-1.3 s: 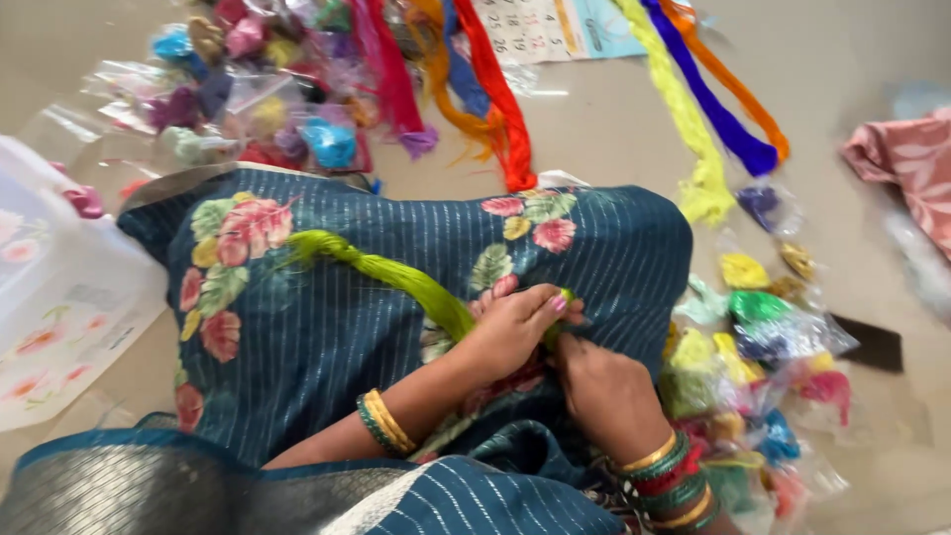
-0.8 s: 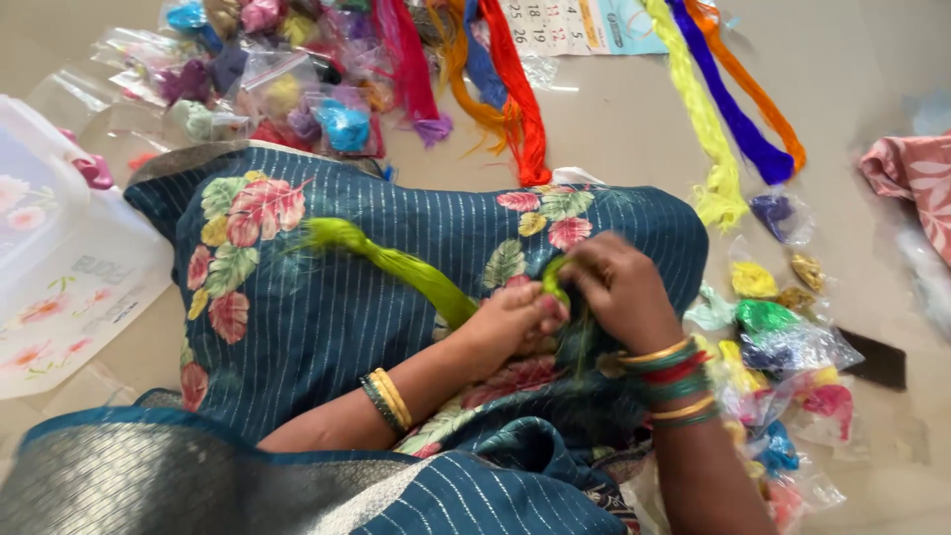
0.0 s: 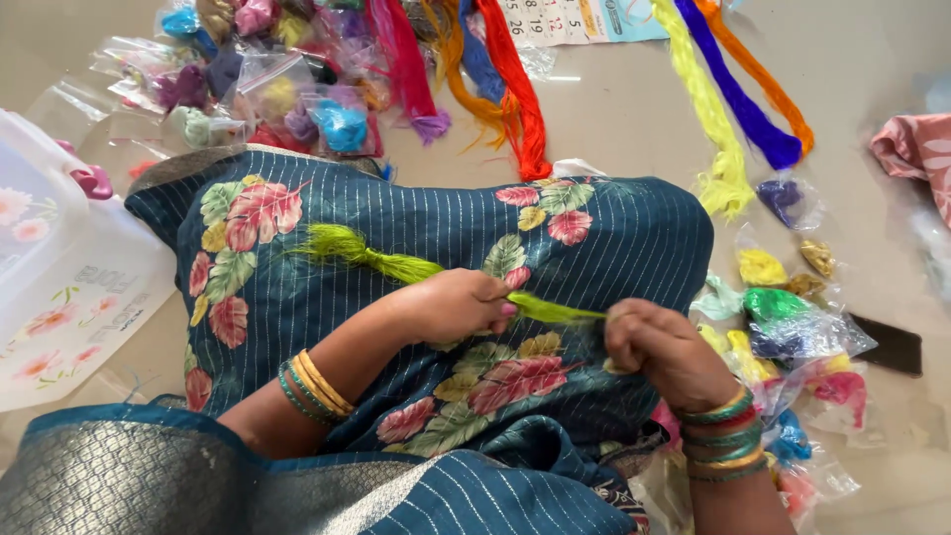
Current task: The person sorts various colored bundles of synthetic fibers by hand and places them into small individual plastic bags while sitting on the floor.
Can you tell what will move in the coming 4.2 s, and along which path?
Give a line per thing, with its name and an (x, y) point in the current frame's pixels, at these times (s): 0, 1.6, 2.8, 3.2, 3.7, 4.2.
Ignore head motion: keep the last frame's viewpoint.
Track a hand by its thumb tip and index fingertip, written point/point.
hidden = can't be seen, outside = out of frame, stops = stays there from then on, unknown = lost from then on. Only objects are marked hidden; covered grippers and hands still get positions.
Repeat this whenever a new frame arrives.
lime green fiber bundle: (446, 285) (369, 263) (497, 225) (482, 250) (490, 197) (427, 275)
left hand: (519, 311)/(495, 331) (445, 262)/(422, 285) (493, 224)/(498, 238) (527, 241)/(522, 226) (478, 177)/(486, 205) (528, 281)/(541, 275)
right hand: (616, 333)/(606, 346) (743, 409)/(722, 402) (598, 291)/(590, 258) (508, 285)/(515, 178) (535, 266)/(530, 252) (534, 256)/(544, 247)

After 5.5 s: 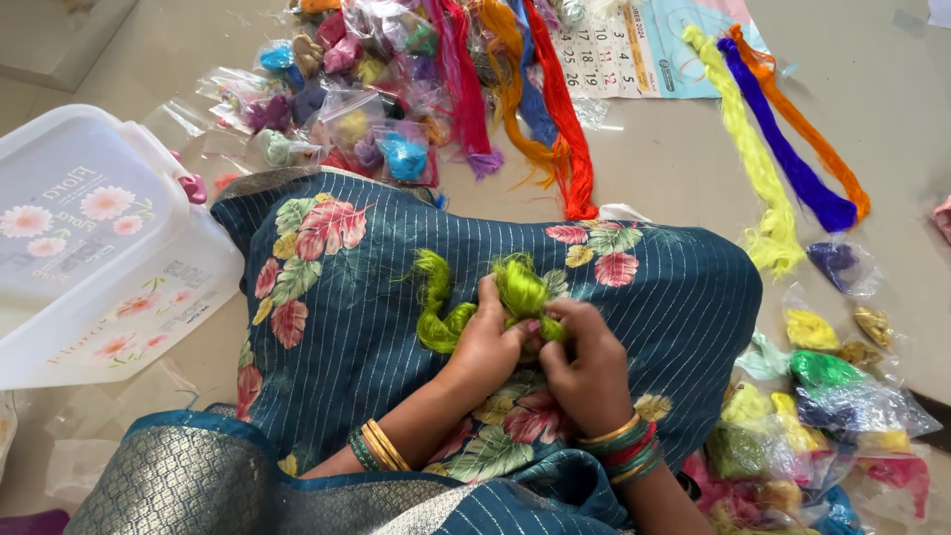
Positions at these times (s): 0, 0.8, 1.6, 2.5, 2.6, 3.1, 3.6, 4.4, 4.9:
lime green fiber bundle: (498, 300) (500, 302) (534, 322) (657, 320) (633, 328) (599, 290) (642, 334) (607, 321) (585, 280)
left hand: (532, 320)/(509, 279) (535, 327)/(531, 314) (536, 308)/(547, 316) (529, 321)/(526, 301) (542, 332)/(532, 306) (557, 236)/(552, 224) (607, 269)/(593, 254) (568, 373)/(589, 325) (486, 249)/(480, 249)
right hand: (549, 339)/(549, 312) (547, 335)/(543, 310) (567, 335)/(555, 301) (828, 349)/(828, 328) (788, 349)/(786, 327) (633, 336)/(625, 327) (695, 381)/(724, 275) (667, 303)/(636, 289) (676, 342)/(664, 329)

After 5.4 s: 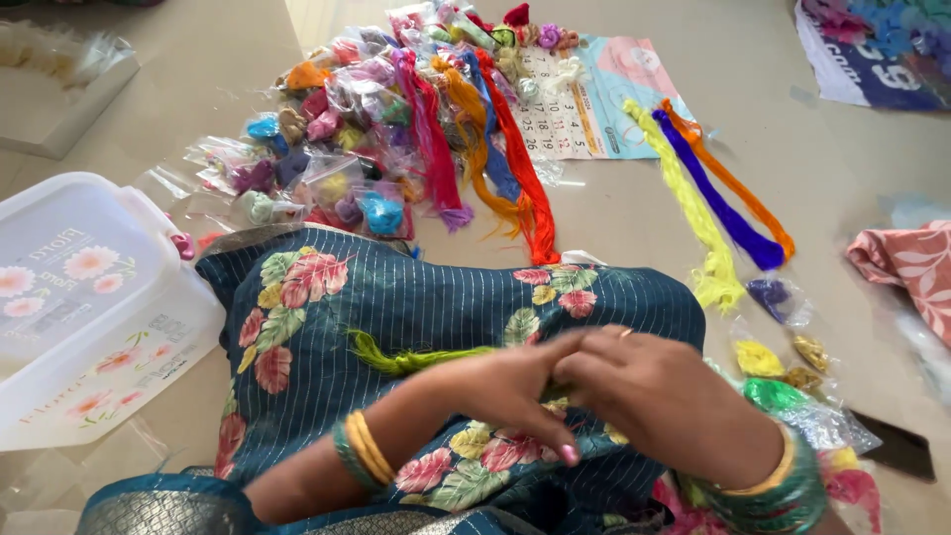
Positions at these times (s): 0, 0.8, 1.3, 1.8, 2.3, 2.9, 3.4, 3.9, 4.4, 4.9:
lime green fiber bundle: (468, 357) (531, 384) (522, 386) (524, 400) (535, 401) (526, 391) (567, 369) (519, 355) (518, 340) (538, 362)
left hand: (562, 445)/(597, 348) (528, 378)/(544, 375) (546, 425)/(542, 442) (529, 410)/(522, 384) (524, 378)/(538, 380) (522, 371)/(518, 350) (513, 392)/(514, 389) (500, 319)/(543, 316) (526, 325)/(546, 321) (537, 335)/(534, 319)
right hand: (590, 394)/(578, 366) (559, 404)/(533, 375) (546, 405)/(524, 373) (541, 420)/(530, 383) (562, 400)/(565, 386) (540, 400)/(549, 379) (648, 361)/(642, 344) (538, 395)/(533, 370) (516, 397)/(537, 346) (547, 386)/(545, 358)

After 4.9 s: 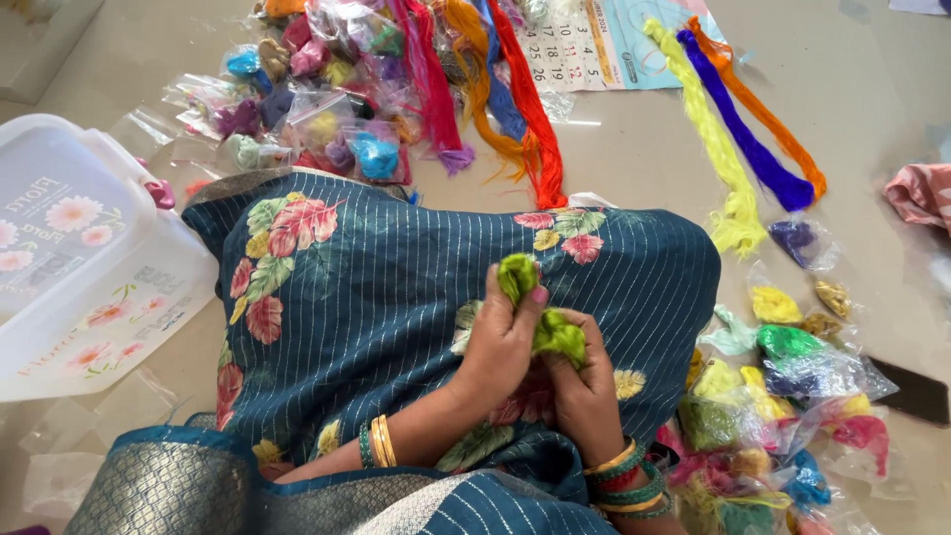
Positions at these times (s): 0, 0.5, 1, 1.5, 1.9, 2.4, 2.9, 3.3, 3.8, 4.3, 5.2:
lime green fiber bundle: (541, 315) (616, 306) (799, 357) (811, 376) (821, 393) (823, 397) (834, 399) (860, 469) (805, 372) (582, 381) (814, 415)
small empty clear plastic bag: hidden hidden hidden hidden hidden hidden hidden hidden (867, 352) (562, 330) (477, 339)
left hand: (540, 288)/(537, 271) (607, 392)/(587, 343) (455, 334)/(459, 354) (235, 293)/(147, 231) (344, 292)/(291, 241) (344, 289)/(295, 246) (341, 286)/(294, 246) (341, 284)/(293, 245) (406, 282)/(400, 257) (544, 350)/(554, 348) (436, 306)/(472, 317)
right hand: (550, 340)/(548, 312) (618, 307)/(621, 288) (808, 366)/(799, 344) (822, 373)/(819, 370) (808, 388)/(819, 381) (802, 394)/(841, 405) (821, 392)/(845, 396) (852, 472)/(876, 474) (847, 367)/(842, 354) (592, 354)/(571, 328) (847, 383)/(836, 389)

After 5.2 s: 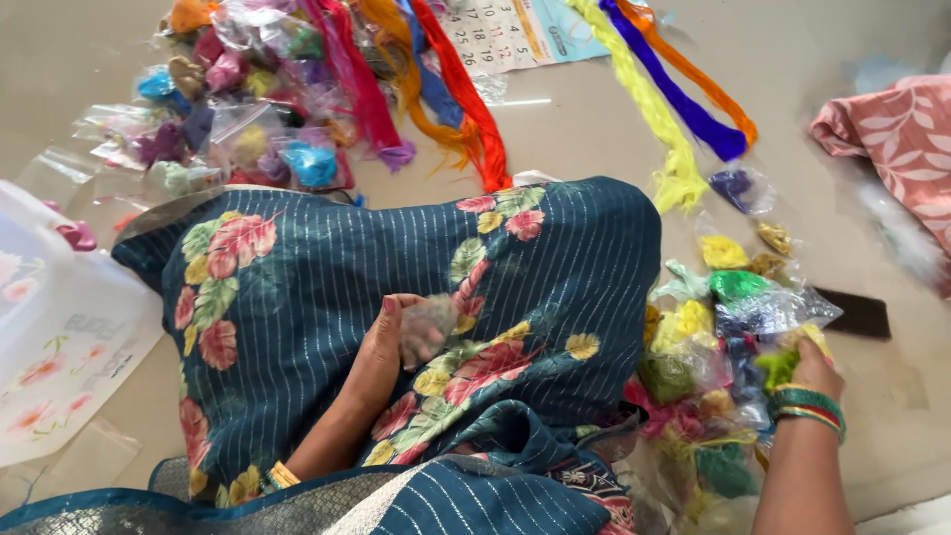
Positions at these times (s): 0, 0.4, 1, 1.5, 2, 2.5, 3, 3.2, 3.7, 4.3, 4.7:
lime green fiber bundle: (777, 366) (792, 339) (711, 354) (757, 347) (801, 341) (706, 361) (650, 347) (739, 354) (774, 378) (711, 368) (655, 365)
small empty clear plastic bag: (428, 327) (427, 319) (422, 317) (410, 321) (407, 322) (400, 317) stops
plastic bag of olive green fibers: hidden hidden hidden hidden (783, 293) (652, 302) (562, 300) (633, 345) (666, 411) (618, 336) (583, 273)
plastic bag of dark navy fibers: (773, 314) (784, 290) (672, 332) hidden hidden hidden hidden hidden hidden hidden hidden
left hand: (388, 299)/(429, 307) (386, 297)/(430, 308) (381, 295)/(409, 293) (370, 296)/(393, 293) (368, 300)/(385, 294) (464, 319)/(444, 271) (516, 302)/(524, 300) (585, 355)/(591, 348) (643, 395)/(633, 384) (598, 282)/(578, 282) (517, 239)/(510, 248)
right hand: (805, 332)/(796, 339) (810, 306)/(816, 302) (720, 317)/(713, 305) (768, 326)/(785, 298) (813, 313)/(819, 307) (710, 308)/(693, 284) (663, 298)/(659, 286) (769, 314)/(769, 309) (803, 339)/(806, 331) (719, 324)/(709, 318) (663, 317)/(656, 315)

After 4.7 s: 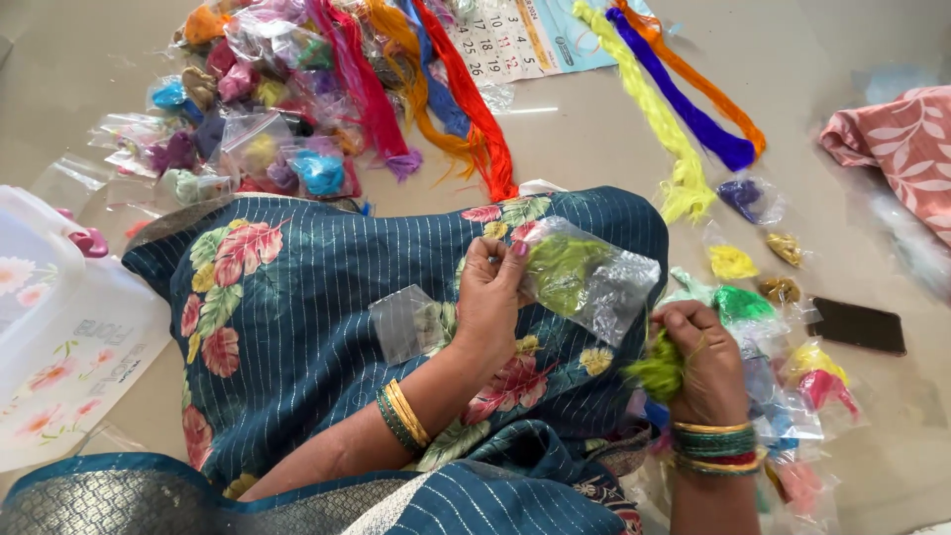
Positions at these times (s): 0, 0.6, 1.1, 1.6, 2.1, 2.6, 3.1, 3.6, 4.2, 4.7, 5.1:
lime green fiber bundle: (658, 369) (639, 358) (633, 357) (794, 376) (790, 373) (714, 385) (679, 394) (636, 405) (633, 384) (599, 364) (557, 265)
plastic bag of olive green fibers: (585, 278) (600, 285) (578, 294) (669, 395) (664, 351) (659, 312) (704, 398) (581, 317) (586, 332) (567, 337) (514, 255)
left hand: (520, 245)/(513, 254) (531, 262)/(525, 268) (526, 278)/(510, 257) (643, 380)/(656, 372) (684, 420)/(661, 406) (632, 298)/(621, 299) (645, 356)/(663, 344) (548, 297)/(556, 297) (558, 322)/(548, 267) (547, 318)/(556, 296) (477, 216)/(473, 210)
right hand: (665, 321)/(658, 319) (650, 319)/(658, 312) (636, 319)/(642, 306) (820, 340)/(828, 333) (815, 341)/(823, 334) (729, 331)/(718, 321) (718, 334)/(704, 328) (670, 385)/(606, 319) (630, 322)/(621, 329) (584, 331)/(578, 293) (538, 241)/(543, 228)

